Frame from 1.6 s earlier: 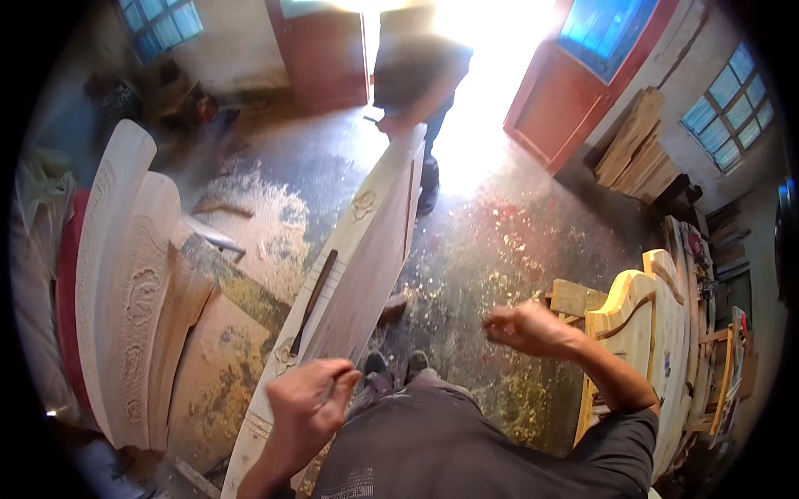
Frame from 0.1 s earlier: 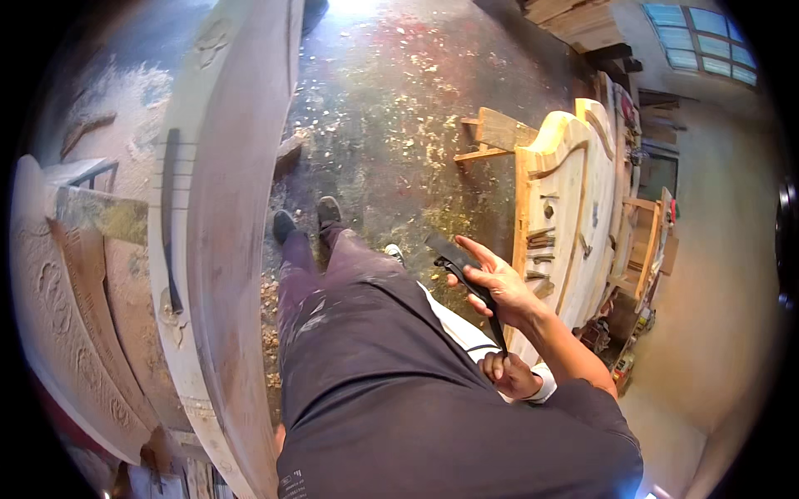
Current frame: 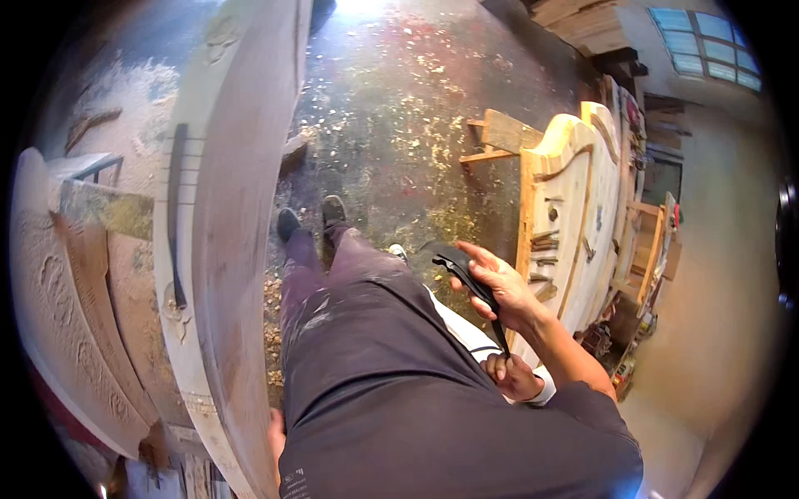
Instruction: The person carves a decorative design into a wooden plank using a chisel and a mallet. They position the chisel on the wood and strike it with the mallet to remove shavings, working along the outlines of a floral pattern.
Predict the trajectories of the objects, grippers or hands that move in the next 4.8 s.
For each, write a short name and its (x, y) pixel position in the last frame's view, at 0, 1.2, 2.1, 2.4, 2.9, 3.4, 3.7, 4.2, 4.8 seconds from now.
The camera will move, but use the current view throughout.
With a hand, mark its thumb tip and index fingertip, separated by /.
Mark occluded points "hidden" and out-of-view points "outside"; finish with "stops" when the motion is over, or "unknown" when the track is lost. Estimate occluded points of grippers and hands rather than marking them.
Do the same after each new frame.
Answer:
left hand: (255, 405)/(280, 398) (312, 310)/(309, 301) (319, 311)/(326, 305) (317, 306)/(321, 305) (305, 301)/(303, 297) (310, 300)/(306, 293) (311, 301)/(313, 295) (331, 288)/(333, 293) (235, 311)/(218, 303)
right hand: (471, 263)/(457, 247) (361, 282)/(370, 324) (334, 311)/(351, 337) (349, 309)/(358, 333) (353, 300)/(365, 326) (354, 296)/(361, 321) (346, 299)/(356, 324) (384, 293)/(398, 307) (352, 203)/(348, 186)

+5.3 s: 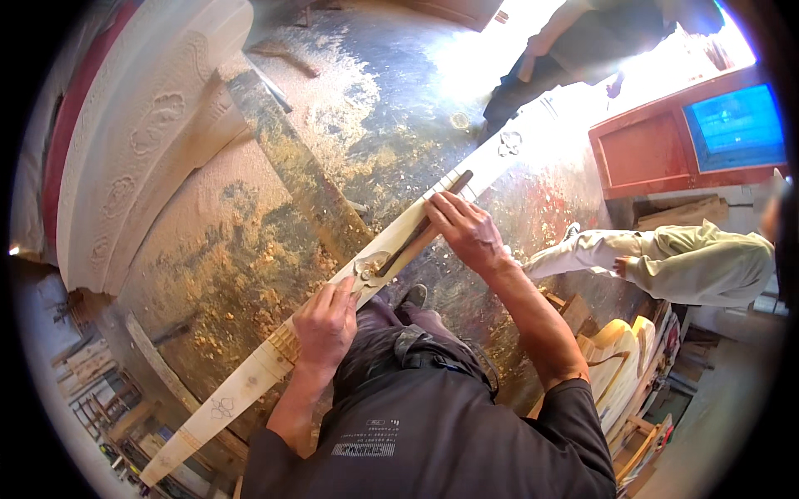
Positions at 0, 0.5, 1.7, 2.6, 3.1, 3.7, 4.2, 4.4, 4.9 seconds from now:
long wood-handled chisel: (424, 225) (539, 257) (474, 364) (444, 445) (541, 437) (574, 412) (574, 406) (572, 400) (554, 384)
left hand: (355, 297)/(351, 275) (390, 299)/(384, 279) (367, 296)/(374, 287) (512, 364)/(511, 362) (458, 342)/(456, 332) (439, 356)/(431, 350) (451, 363)/(441, 360) (443, 358)/(435, 353) (438, 363)/(428, 356)
right hand: (442, 222)/(431, 203) (518, 270)/(523, 265) (468, 370)/(464, 371) (444, 441)/(440, 439) (535, 441)/(540, 440) (571, 409)/(571, 408) (570, 407)/(569, 407) (568, 401)/(566, 401) (526, 414)/(522, 418)

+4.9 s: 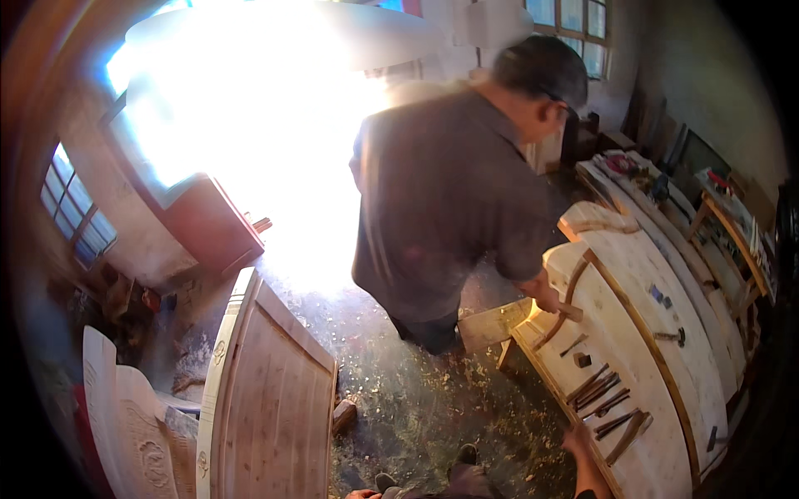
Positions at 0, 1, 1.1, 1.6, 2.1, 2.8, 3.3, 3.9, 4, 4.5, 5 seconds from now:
long wood-handled chisel: (532, 398) (369, 441) (354, 441) (288, 438) (256, 450) (240, 443) (241, 440) stops
left hand: (380, 492)/(377, 491) (232, 484)/(222, 475) (234, 485)/(221, 472) (217, 475)/(206, 466) (228, 483)/(217, 474) (243, 440)/(235, 430) (245, 435)/(237, 429) (238, 422)/(235, 429) stops
right hand: (566, 432)/(568, 437) (382, 450)/(384, 453) (366, 448)/(368, 450) (298, 453)/(300, 454) (258, 456)/(265, 450) (248, 431)/(250, 432) (252, 425)/(237, 428) (247, 418)/(233, 424) (248, 417)/(234, 423) (244, 415)/(230, 422) (240, 414)/(230, 422)

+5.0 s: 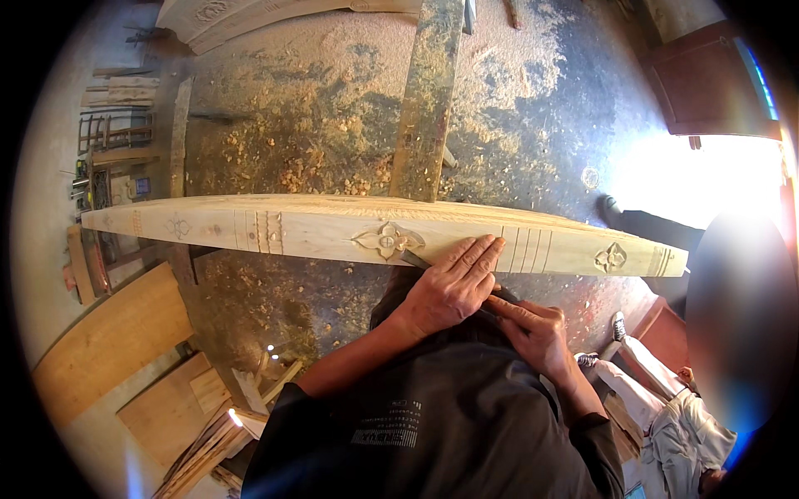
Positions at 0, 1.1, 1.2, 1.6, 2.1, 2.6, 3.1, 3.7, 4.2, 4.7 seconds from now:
long wood-handled chisel: (462, 284) (458, 281) (461, 283) (455, 281) (505, 263) (508, 265) (484, 249) (475, 232) (477, 225) (493, 273)
left hand: (495, 283)/(475, 278) (491, 280)/(477, 272) (493, 281)/(477, 273) (491, 279)/(476, 271) (424, 247)/(409, 227) (395, 240)/(394, 238) (501, 280)/(511, 256) (500, 238)/(504, 215) (506, 225)/(503, 208) (491, 291)/(508, 272)
right hand: (504, 319)/(491, 298) (493, 314)/(484, 294) (498, 317)/(488, 298) (496, 313)/(485, 293) (533, 305)/(537, 282) (537, 299)/(542, 276) (531, 266)/(529, 246) (530, 231)/(524, 212) (528, 221)/(519, 206) (539, 291)/(537, 273)

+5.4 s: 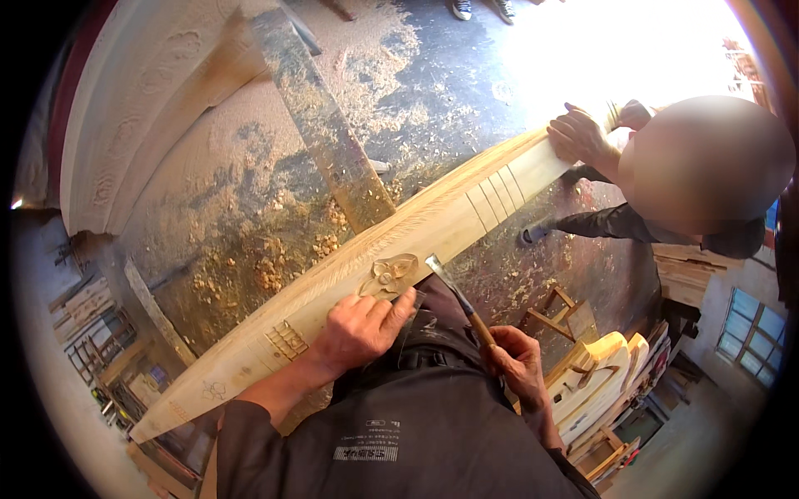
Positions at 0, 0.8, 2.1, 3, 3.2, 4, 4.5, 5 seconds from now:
long wood-handled chisel: (467, 308) (421, 337) (416, 334) (409, 323) (413, 315) (418, 330) (415, 327) (410, 321)
left hand: (407, 311)/(411, 287) (387, 310)/(427, 299) (394, 312)/(415, 301) (391, 306)/(407, 297) (395, 309)/(421, 297) (392, 313)/(418, 303) (393, 312)/(414, 300) (391, 310)/(411, 299)
right hand: (490, 346)/(484, 335) (431, 385)/(438, 359) (428, 387)/(438, 360) (419, 366)/(425, 344) (416, 363)/(422, 342) (435, 387)/(441, 360) (430, 377)/(434, 357) (422, 367)/(425, 349)

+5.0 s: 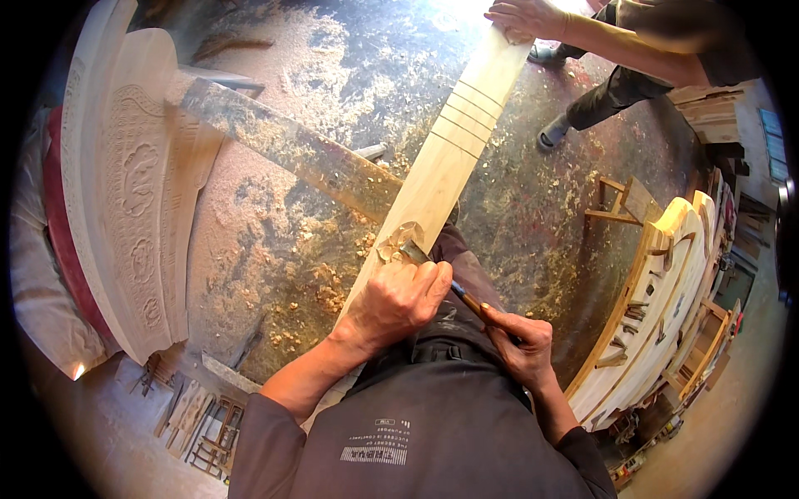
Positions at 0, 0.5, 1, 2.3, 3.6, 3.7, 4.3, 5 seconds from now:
long wood-handled chisel: (454, 287) (451, 282) (464, 293) (459, 293) (519, 263) (525, 259) (415, 289) (407, 298)
left hand: (429, 285)/(441, 265) (431, 283)/(444, 263) (439, 290)/(448, 271) (438, 289)/(452, 272) (476, 314)/(489, 281) (478, 318)/(482, 281) (396, 354)/(384, 334) (394, 360)/(376, 342)
right hand: (490, 327)/(484, 307) (481, 322)/(478, 300) (508, 341)/(500, 315) (500, 341)/(493, 317) (496, 310)/(498, 299) (499, 301)/(500, 290) (402, 301)/(412, 318) (391, 321)/(410, 339)

